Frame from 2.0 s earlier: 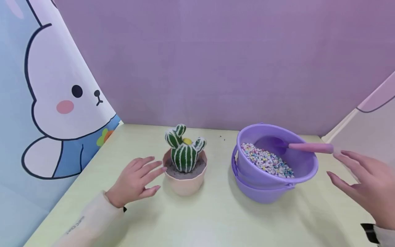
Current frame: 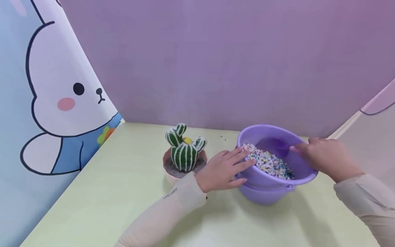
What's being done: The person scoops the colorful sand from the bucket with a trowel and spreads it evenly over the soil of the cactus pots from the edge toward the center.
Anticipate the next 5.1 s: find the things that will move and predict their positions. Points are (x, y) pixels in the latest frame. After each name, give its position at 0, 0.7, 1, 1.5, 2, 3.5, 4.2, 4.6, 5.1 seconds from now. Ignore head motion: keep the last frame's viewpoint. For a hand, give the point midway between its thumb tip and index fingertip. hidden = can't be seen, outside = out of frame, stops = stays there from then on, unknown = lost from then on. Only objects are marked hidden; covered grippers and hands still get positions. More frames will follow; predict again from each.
purple trowel with pink handle: (291, 148) (298, 159) (296, 162) (292, 164) (292, 162) (293, 158) (291, 155) (283, 154) (269, 155)
left hand: (250, 171) (249, 171) (249, 171) (249, 171) (249, 171) (169, 178) stops
right hand: (298, 154) (305, 166) (300, 167) (296, 166) (300, 164) (303, 160) (301, 156) (294, 155) (277, 158)

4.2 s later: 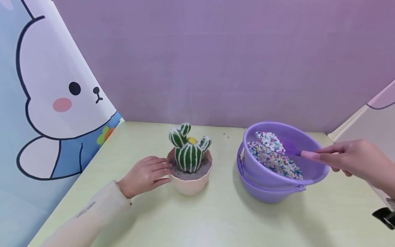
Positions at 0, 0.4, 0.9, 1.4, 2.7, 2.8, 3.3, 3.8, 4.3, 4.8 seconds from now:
purple trowel with pink handle: (301, 154) (292, 153) (278, 155) (261, 157) (239, 164) (238, 164) (232, 162) (231, 158) (233, 160) (237, 161)
left hand: (171, 176) (172, 177) (172, 178) (172, 178) (166, 167) (166, 167) (166, 170) (168, 172) (176, 178) (186, 184)
right hand: (312, 155) (304, 153) (287, 158) (268, 160) (241, 166) (240, 167) (233, 164) (232, 161) (235, 163) (238, 164)

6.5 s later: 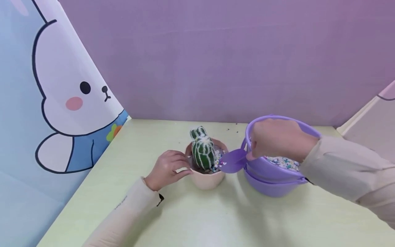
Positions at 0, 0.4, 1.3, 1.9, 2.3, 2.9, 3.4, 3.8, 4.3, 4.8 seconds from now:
purple trowel with pink handle: (246, 156) (249, 153) (303, 133) (307, 136) (304, 138) (296, 146) (296, 154) (294, 155) (295, 155) (298, 151)
left hand: (191, 170) (204, 169) (253, 164) (260, 163) stops
right hand: (254, 159) (257, 155) (310, 136) (311, 142) (307, 143) (304, 152) (301, 157) (301, 158) (302, 157) (306, 154)

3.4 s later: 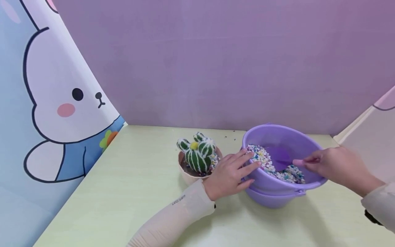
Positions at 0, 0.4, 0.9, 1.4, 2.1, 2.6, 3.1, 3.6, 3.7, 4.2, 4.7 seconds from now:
purple trowel with pink handle: (293, 162) (291, 164) (292, 163) (295, 159) (302, 157) (293, 158) (267, 149) (248, 147) (246, 147) (239, 147) (235, 151)
left hand: (256, 173) (256, 173) (256, 172) (255, 173) (204, 188) (175, 177) (177, 173) (180, 177) (181, 178) (181, 178) (183, 172)
right hand: (298, 165) (298, 166) (299, 165) (303, 163) (313, 161) (305, 158) (276, 151) (254, 150) (252, 149) (243, 151) (238, 156)

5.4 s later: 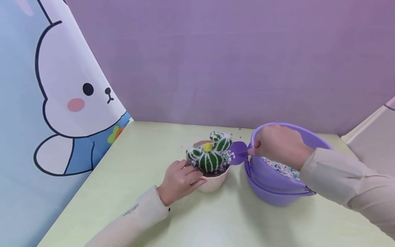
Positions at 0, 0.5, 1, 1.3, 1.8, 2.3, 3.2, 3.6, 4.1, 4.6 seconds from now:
purple trowel with pink handle: (249, 152) (251, 154) (250, 156) (253, 158) (256, 161) (290, 142) (322, 144) (325, 147) (324, 155) (317, 164)
cactus in a pink pot: (209, 163) (208, 163) (207, 164) (207, 165) (206, 166) (209, 160) (211, 155) stops
left hand: (202, 177) (194, 173) (195, 177) (201, 180) (193, 178) (201, 174) (263, 163) (265, 155) stops
right hand: (253, 157) (256, 158) (256, 160) (256, 162) (259, 165) (293, 145) (330, 149) (333, 152) (339, 166) (332, 173)

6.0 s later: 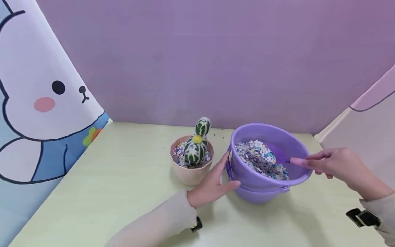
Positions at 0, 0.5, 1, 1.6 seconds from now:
purple trowel with pink handle: (291, 161) (287, 156) (280, 154) hidden
left hand: (234, 163) (204, 189) (173, 181) unknown
right hand: (299, 161) (298, 153) (293, 154) unknown

